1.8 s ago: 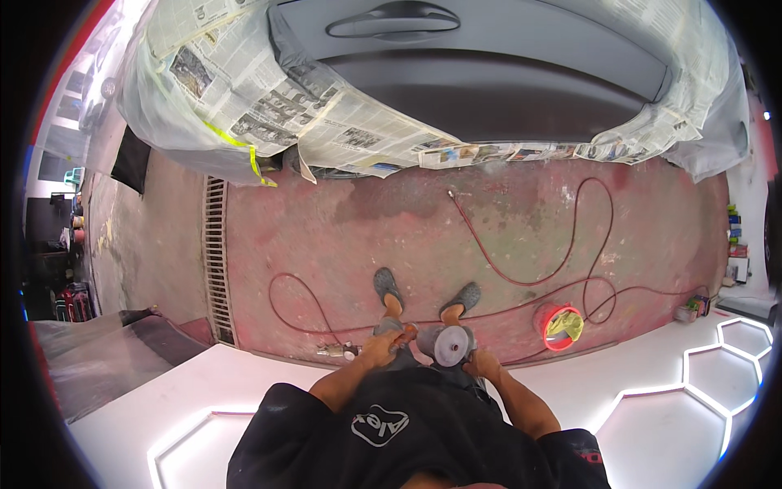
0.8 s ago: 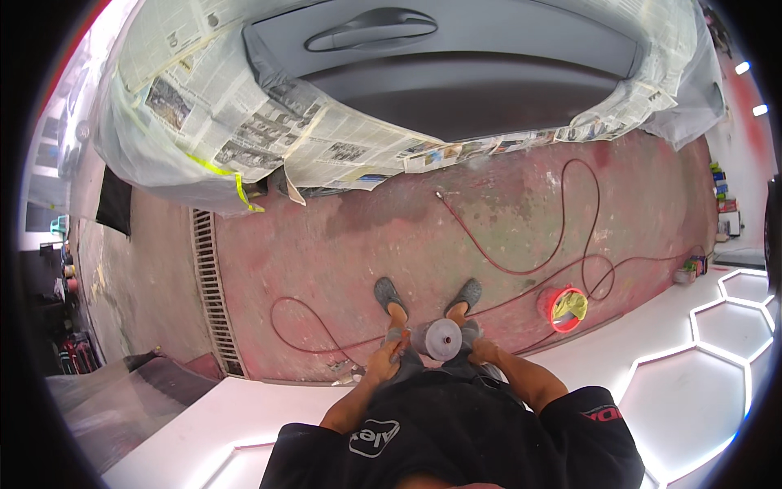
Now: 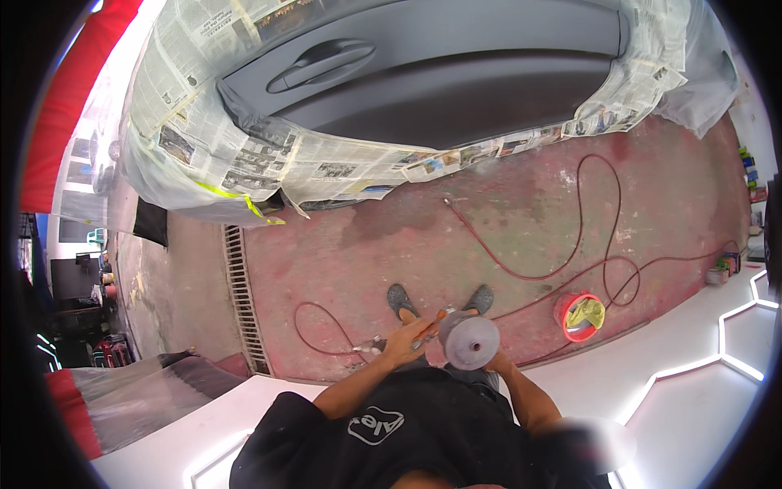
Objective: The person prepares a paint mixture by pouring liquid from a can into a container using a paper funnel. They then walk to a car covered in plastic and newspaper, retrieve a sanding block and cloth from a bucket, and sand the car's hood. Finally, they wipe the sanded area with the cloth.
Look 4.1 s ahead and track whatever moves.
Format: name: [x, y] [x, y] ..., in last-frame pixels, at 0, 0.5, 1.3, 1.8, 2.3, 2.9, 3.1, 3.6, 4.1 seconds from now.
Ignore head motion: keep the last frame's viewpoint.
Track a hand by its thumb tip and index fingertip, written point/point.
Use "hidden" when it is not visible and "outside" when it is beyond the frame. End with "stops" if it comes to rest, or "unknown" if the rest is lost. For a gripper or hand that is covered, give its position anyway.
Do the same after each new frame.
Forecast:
paint spray gun with cup: [457, 336] [461, 317] [429, 328] [374, 327] [356, 299] [349, 297] [392, 328] [411, 340] [372, 306]
round spray gun cup lid: [472, 344] [474, 315] [444, 328] [379, 321] [362, 293] [351, 291] [402, 325] [421, 338] [376, 299]
left hand: [424, 339]/[428, 317] [432, 327]/[436, 304] [394, 344]/[393, 321] [358, 339]/[356, 321] [343, 329]/[347, 316] [353, 331]/[353, 317] [375, 335]/[373, 320] [396, 350]/[392, 334] [365, 333]/[368, 322]
right hand: [467, 357]/[471, 351] [477, 353]/[480, 345] [466, 354]/[471, 348] [456, 352]/[461, 350] [461, 353]/[466, 354] [477, 386]/[470, 384] [488, 377]/[486, 377] [516, 365]/[512, 365] unknown

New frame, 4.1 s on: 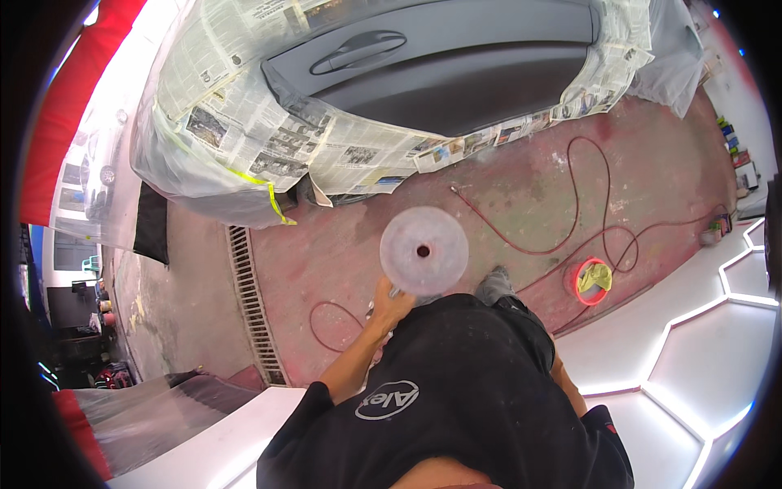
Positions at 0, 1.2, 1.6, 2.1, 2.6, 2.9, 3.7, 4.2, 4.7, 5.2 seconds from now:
paint spray gun with cup: [420, 258] [388, 252] [372, 235] [364, 232] [330, 213] [303, 201] [345, 208] [478, 228] [557, 208] [651, 190]
round spray gun cup lid: [424, 251] [392, 246] [375, 229] [365, 228] [333, 210] [306, 198] [351, 210] [491, 236] [564, 211] [655, 193]
left hand: [415, 286]/[417, 275] [379, 283]/[384, 267] [373, 258]/[370, 246] [380, 254]/[380, 255] [332, 228]/[336, 218] [307, 223]/[313, 213] [334, 210]/[340, 200] [453, 210]/[467, 198] [537, 204]/[556, 196] [639, 184]/[642, 177]

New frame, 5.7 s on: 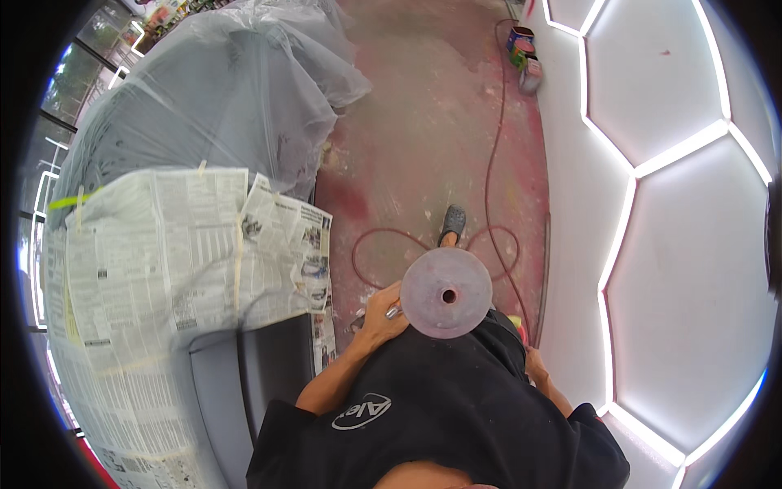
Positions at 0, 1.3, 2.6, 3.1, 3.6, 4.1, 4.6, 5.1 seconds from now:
paint spray gun with cup: [437, 297] outside outside outside outside outside [183, 1] [166, 13]
round spray gun cup lid: [446, 293] outside outside outside outside outside [170, 14] [155, 29]
left hand: [414, 303]/[415, 290] outside outside outside outside [188, 1]/outside [167, 19]/[170, 19] [151, 34]/[155, 32]
right hand: [519, 353]/[516, 352] outside outside outside outside outside [183, 3]/[182, 1] [165, 15]/[166, 12]

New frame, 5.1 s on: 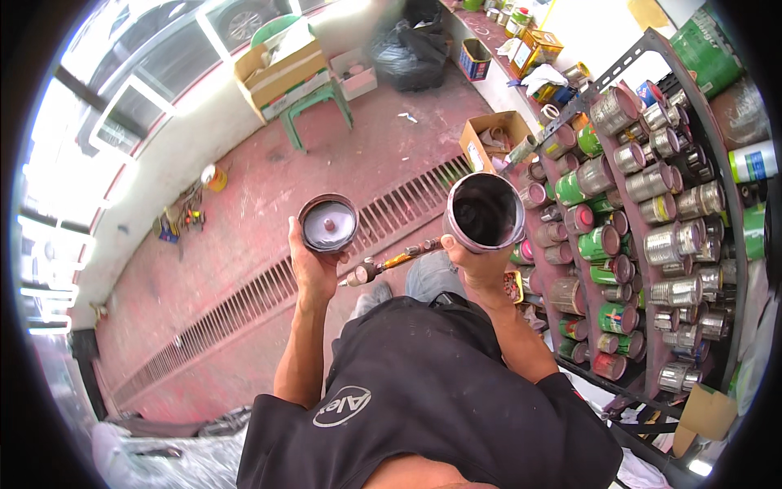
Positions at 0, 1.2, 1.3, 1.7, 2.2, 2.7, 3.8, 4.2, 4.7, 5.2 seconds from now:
paint spray gun with cup: [464, 229] [488, 26] [488, 25] [497, 17] [483, 7] outside outside outside outside outside
round spray gun cup lid: [329, 224] [455, 16] [457, 16] [487, 32] stops
left hand: [291, 219]/[327, 211] [446, 17]/[448, 21] [449, 17]/[451, 22] [481, 34]/[481, 38] [454, 11]/[467, 26] outside outside outside outside outside
right hand: [445, 237]/[477, 196] [481, 24]/[502, 27] [481, 22]/[502, 26] [485, 16]/[498, 16] [472, 7]/[489, 7] outside [462, 67]/[467, 90] [453, 67]/[458, 87] [431, 82]/[435, 102] [396, 95]/[393, 114]

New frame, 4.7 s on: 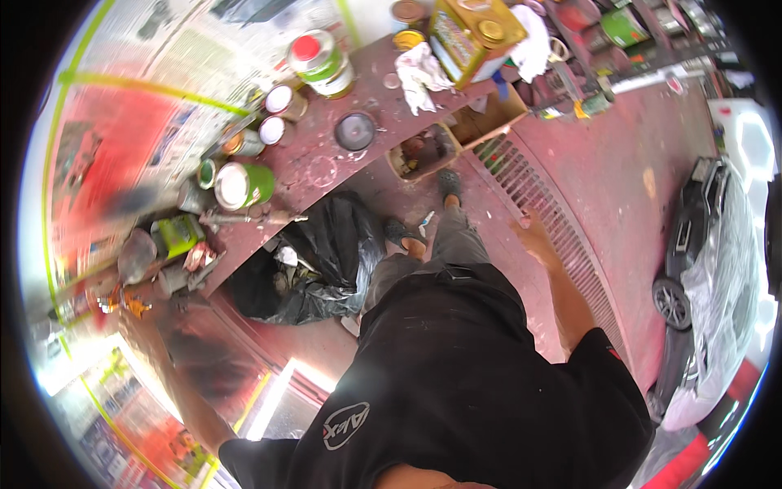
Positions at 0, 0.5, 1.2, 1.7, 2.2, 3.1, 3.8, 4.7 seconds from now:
paint spray gun with cup: [129, 275] [122, 271] [135, 283] [213, 323] [269, 286] [289, 277] [293, 275] [308, 228]
crumpled white rag: [422, 76] [422, 76] [422, 76] [422, 76] [423, 92] [429, 88] stops
left hand: [140, 310]/[119, 302] [129, 305]/[111, 294] [159, 305]/[151, 312] [266, 298]/[250, 291] [326, 283]/[311, 266] [343, 280]/[333, 263] [348, 280]/[336, 261] [359, 241]/[349, 225]
right hand: [510, 221]/[526, 208] [511, 260]/[525, 253] [513, 244]/[527, 234] [469, 150]/[477, 139] [417, 100]/[434, 87] [405, 60]/[419, 44] [411, 59]/[405, 33] [416, 62]/[401, 35]

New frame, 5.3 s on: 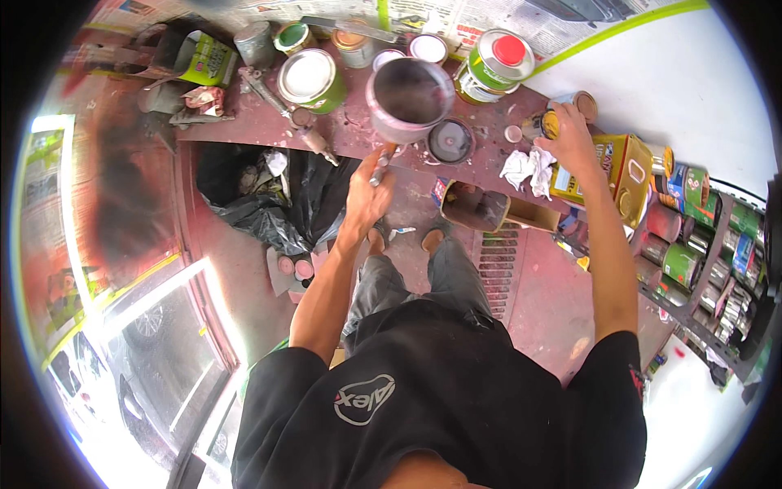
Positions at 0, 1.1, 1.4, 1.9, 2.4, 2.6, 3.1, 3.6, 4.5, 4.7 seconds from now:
paint spray gun with cup: [403, 115] [447, 83] [448, 77] [447, 83] [422, 87] stops
flat metal mixing stick: [348, 28] [342, 25] [350, 28] [370, 59] [499, 147] [504, 161] [486, 145] [474, 163] [503, 202] [499, 203]
left hand: [387, 175]/[386, 149] [414, 131]/[412, 111] [417, 130]/[411, 114] [411, 135]/[406, 114] [393, 139]/[372, 111] [389, 149]/[367, 122] [486, 179]/[488, 188] [489, 210]/[508, 196] [537, 146]/[540, 152] [534, 146]/[536, 153]
right hand: [541, 136]/[555, 104] [356, 59]/[365, 37] [376, 50]/[384, 44] [407, 111]/[415, 90] [490, 202]/[499, 188] [494, 211]/[497, 201] [511, 194]/[517, 175] [528, 134]/[559, 118] [547, 142]/[556, 124] [546, 143]/[556, 125]

